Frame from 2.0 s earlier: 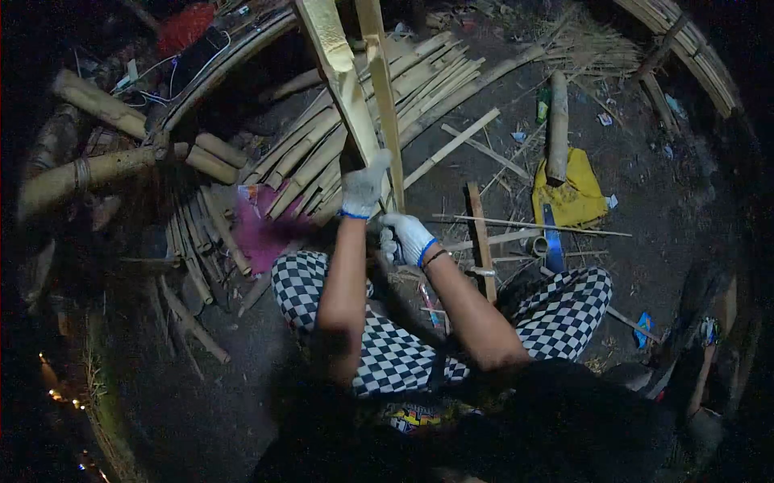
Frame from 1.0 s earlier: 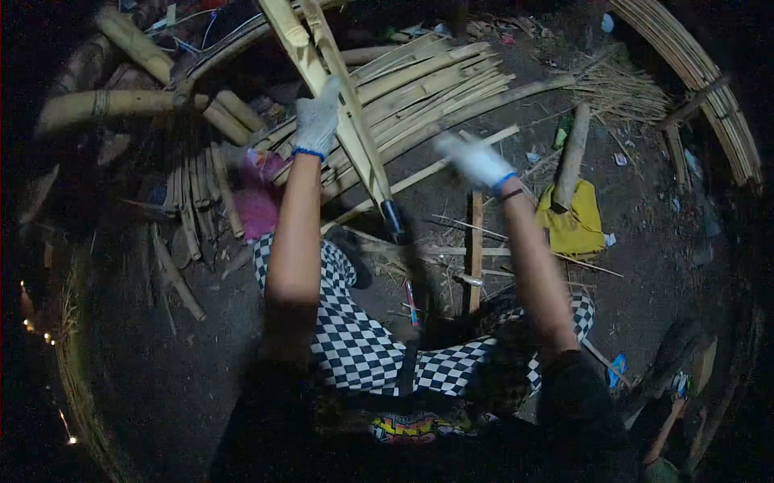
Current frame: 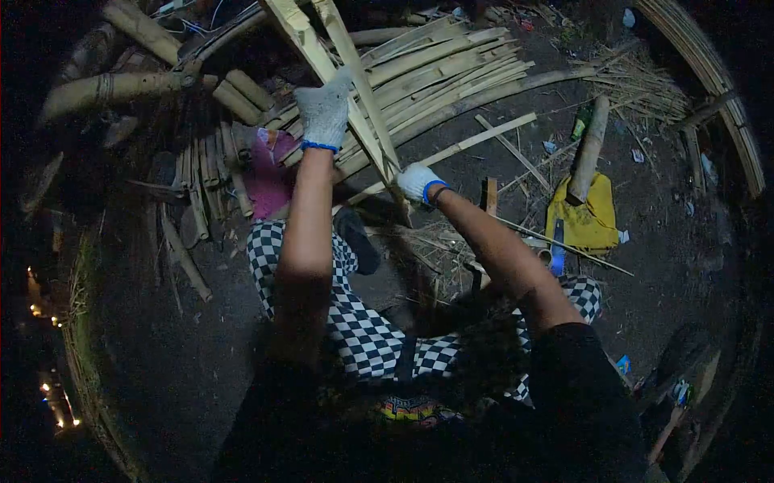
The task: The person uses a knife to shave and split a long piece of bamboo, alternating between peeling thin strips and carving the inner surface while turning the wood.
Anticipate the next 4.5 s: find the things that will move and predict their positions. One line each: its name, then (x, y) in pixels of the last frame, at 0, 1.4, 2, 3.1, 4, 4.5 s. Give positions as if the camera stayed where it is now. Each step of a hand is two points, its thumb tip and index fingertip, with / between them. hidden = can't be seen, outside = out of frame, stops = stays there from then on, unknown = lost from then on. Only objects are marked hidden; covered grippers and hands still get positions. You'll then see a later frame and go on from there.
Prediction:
long split bamboo piece: (333, 85) (353, 96) (332, 108) (373, 100) (407, 118) (395, 66)
thin bamboo strip: (357, 72) (377, 95) (360, 101) (381, 96) (412, 110) (413, 64)
left hand: (347, 70)/(344, 79) (358, 74)/(364, 80) (317, 67)/(317, 71) (354, 61)/(324, 50) (324, 114)/(323, 104) (412, 105)/(392, 92)
right hand: (400, 183)/(407, 185) (406, 212)/(413, 212) (382, 209)/(379, 216) (406, 192)/(411, 192) (418, 174)/(422, 173) (410, 210)/(416, 205)

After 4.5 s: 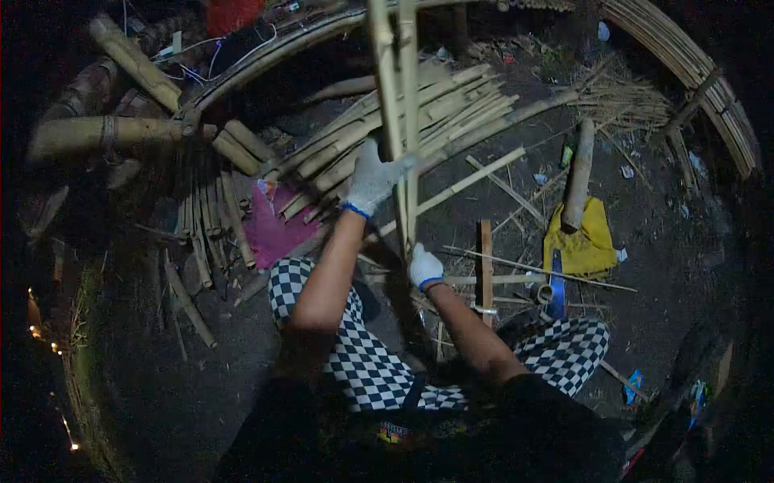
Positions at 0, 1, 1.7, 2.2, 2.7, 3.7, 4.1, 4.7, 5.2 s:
long split bamboo piece: (392, 121) (309, 110) (347, 129) (278, 123) (224, 151) (343, 131) (349, 130) (346, 141) (351, 141)
large knife with dark handle: hidden hidden (448, 252) (417, 228) (422, 230) hidden hidden hidden hidden
thin bamboo strip: (411, 121) (335, 103) (491, 248) stops
left hand: (410, 159)/(390, 146) (346, 150)/(351, 155) (371, 149)/(379, 156) (284, 112)/(310, 109) (122, 67)/(181, 36) (379, 201)/(374, 214) (382, 200)/(377, 218) (382, 208)/(382, 214) (385, 210)/(378, 225)
right hand: (413, 257)/(418, 252) (395, 267)/(400, 276) (449, 259)/(461, 259) (421, 265)/(424, 270) (425, 264)/(432, 272) unknown

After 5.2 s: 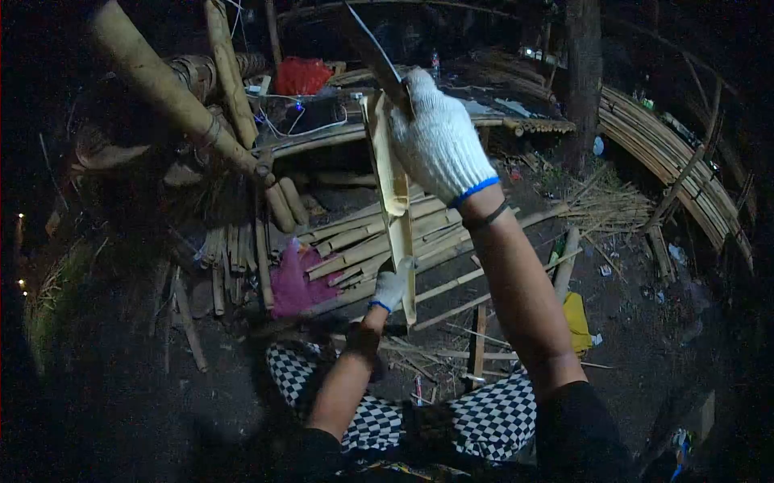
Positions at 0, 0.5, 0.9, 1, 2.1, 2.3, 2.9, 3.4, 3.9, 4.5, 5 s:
long split bamboo piece: (397, 211) (409, 199) (412, 208) (414, 210) (404, 217) (395, 221) (394, 222) (403, 218) (400, 201) (419, 176) (449, 152)
large knife with dark handle: (379, 58) (417, 47) (429, 58) (437, 55) (408, 58) (403, 57) (396, 59) (404, 59) (379, 54) hidden hidden
left hand: (411, 258)/(400, 275) (422, 255)/(410, 266) (425, 253)/(412, 267) (427, 251)/(414, 269) (415, 252)/(409, 256) (411, 258)/(400, 263) (405, 260)/(398, 265) (414, 257)/(403, 266) (412, 224)/(409, 237) (423, 251)/(413, 262) (435, 238)/(430, 241)
right hand: (398, 106)/(409, 93) (423, 88)/(436, 91) (448, 103)/(457, 103) (458, 103)/(463, 100) (424, 113)/(439, 107) (409, 134)/(423, 124) (407, 122)/(426, 122) (408, 108)/(428, 106) (389, 91)/(407, 92) (420, 87)/(425, 84) (494, 33)/(487, 23)

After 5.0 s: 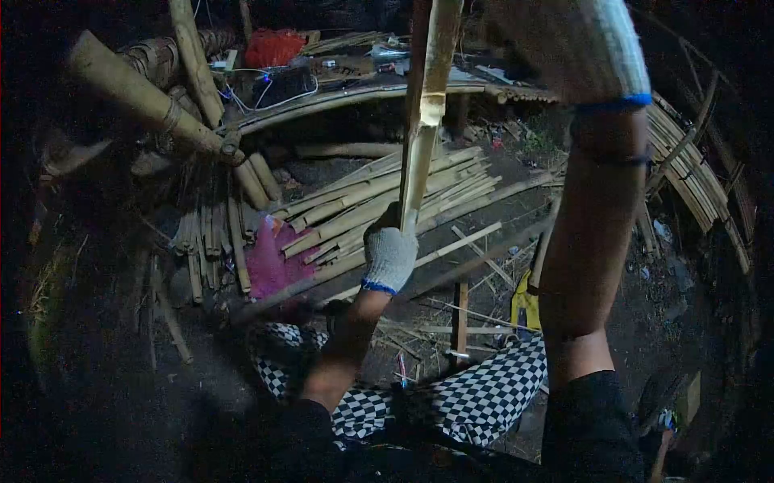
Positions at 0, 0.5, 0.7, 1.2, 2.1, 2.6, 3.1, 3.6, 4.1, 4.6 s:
long split bamboo piece: (427, 121) (410, 171) (400, 183) (400, 170) (409, 190) (417, 164) (403, 184) (399, 182) (368, 176) (369, 181)
large knife with dark handle: hidden (443, 20) (407, 47) (403, 48) (389, 114) (441, 90) (416, 154) (411, 177) (384, 198) (379, 214)
left hand: (412, 216)/(408, 218) (405, 256)/(400, 256) (413, 260)/(400, 255) (411, 213)/(412, 219) (372, 135)/(357, 102) (377, 64)/(355, 70) (356, 108)/(354, 90) (369, 138)/(359, 143) (348, 157)/(346, 153) (375, 111)/(354, 122)
right hand: outside (460, 71)/(462, 73) (440, 100)/(445, 97) (422, 92)/(442, 103) (439, 158)/(433, 142) (454, 146)/(466, 142) (437, 172)/(451, 172) (427, 199)/(442, 198) (396, 222)/(413, 232) (374, 251)/(383, 254)

